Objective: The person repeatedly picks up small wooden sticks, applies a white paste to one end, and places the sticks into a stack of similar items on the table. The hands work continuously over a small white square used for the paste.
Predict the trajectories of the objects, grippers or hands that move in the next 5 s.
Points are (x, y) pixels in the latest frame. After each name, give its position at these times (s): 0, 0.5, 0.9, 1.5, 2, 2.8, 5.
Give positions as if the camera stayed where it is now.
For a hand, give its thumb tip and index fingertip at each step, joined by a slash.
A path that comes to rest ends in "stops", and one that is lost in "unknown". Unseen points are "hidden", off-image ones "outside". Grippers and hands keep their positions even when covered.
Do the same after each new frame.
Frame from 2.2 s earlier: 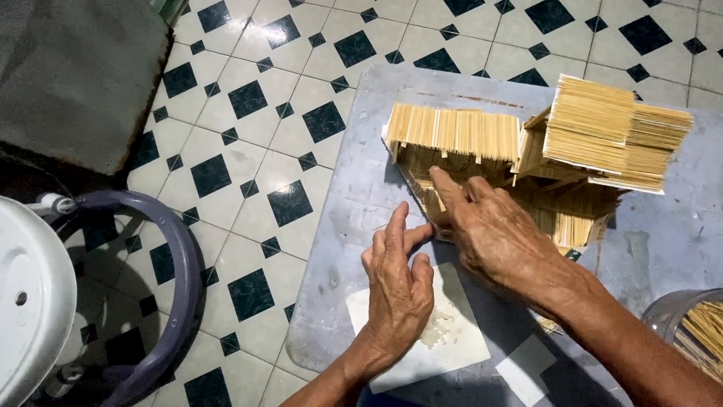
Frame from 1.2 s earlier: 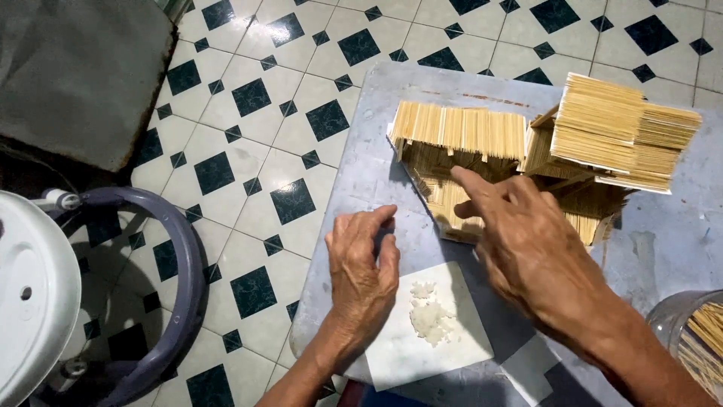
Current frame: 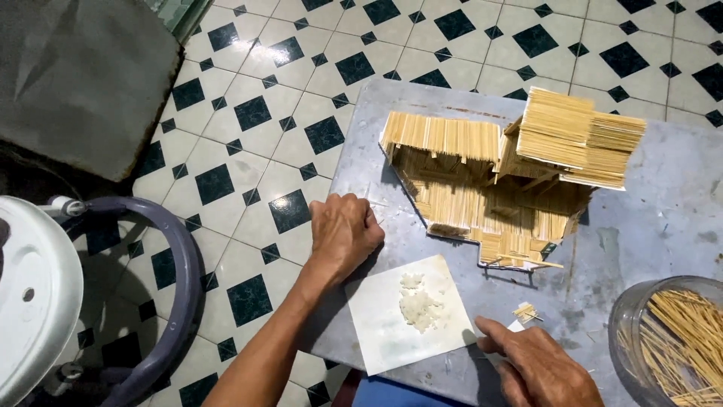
small thin wooden stick: hidden hidden hidden (490, 376) (513, 370) hidden hidden
left hand: (366, 221)/(361, 233) (367, 237)/(377, 236) (408, 285)/(429, 285) (473, 365)/(492, 354) (507, 377)/(506, 381) (419, 342)/(423, 354) unknown
right hand: (503, 361)/(479, 317) (502, 362)/(482, 316) (496, 352)/(488, 305) (500, 382)/(507, 331) (521, 371)/(539, 324) (505, 371)/(491, 338) unknown

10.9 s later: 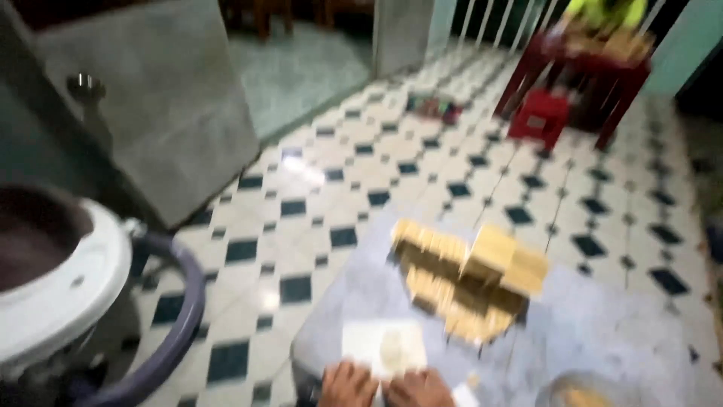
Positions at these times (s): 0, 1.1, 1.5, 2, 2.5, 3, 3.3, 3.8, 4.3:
left hand: (378, 395)/(370, 390) (363, 400)/(372, 381) (365, 389)/(367, 383) (362, 391)/(369, 377) (360, 393)/(369, 375) (360, 392)/(368, 380) (359, 396)/(366, 380) stops
right hand: (392, 396)/(383, 383) (388, 403)/(378, 380) (391, 398)/(380, 381) (393, 404)/(376, 377) (398, 406)/(390, 381) outside/(375, 384) outside/(378, 373) (385, 400)/(377, 379) (390, 398)/(375, 378)

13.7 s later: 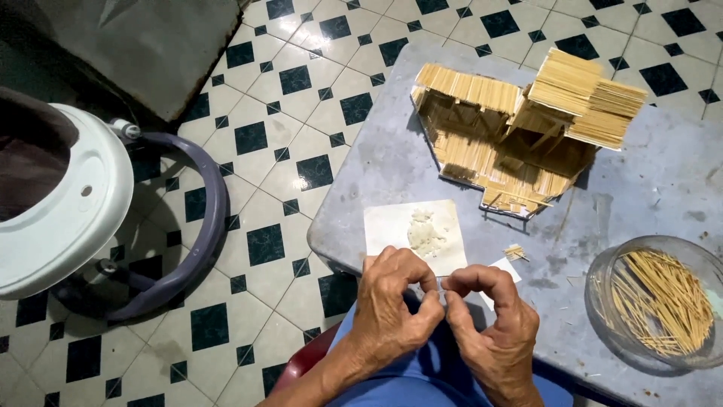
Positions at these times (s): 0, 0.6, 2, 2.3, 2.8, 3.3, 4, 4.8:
small thin wooden stick: (441, 278) (443, 280) (439, 243) (423, 224) (430, 197) (436, 186) (438, 157) (439, 127)
left hand: (434, 294)/(427, 295) (431, 285)/(437, 286) (432, 242)/(431, 243) (417, 219)/(414, 220) (422, 201)/(417, 201) (430, 178)/(426, 182) (423, 149)/(433, 147) (428, 136)/(439, 118)
right hand: (451, 293)/(459, 281) (451, 280)/(464, 269) (452, 244)/(452, 248) (434, 224)/(435, 229) (439, 203)/(441, 214) (443, 195)/(442, 204) (456, 191)/(448, 187) (457, 206)/(446, 204)

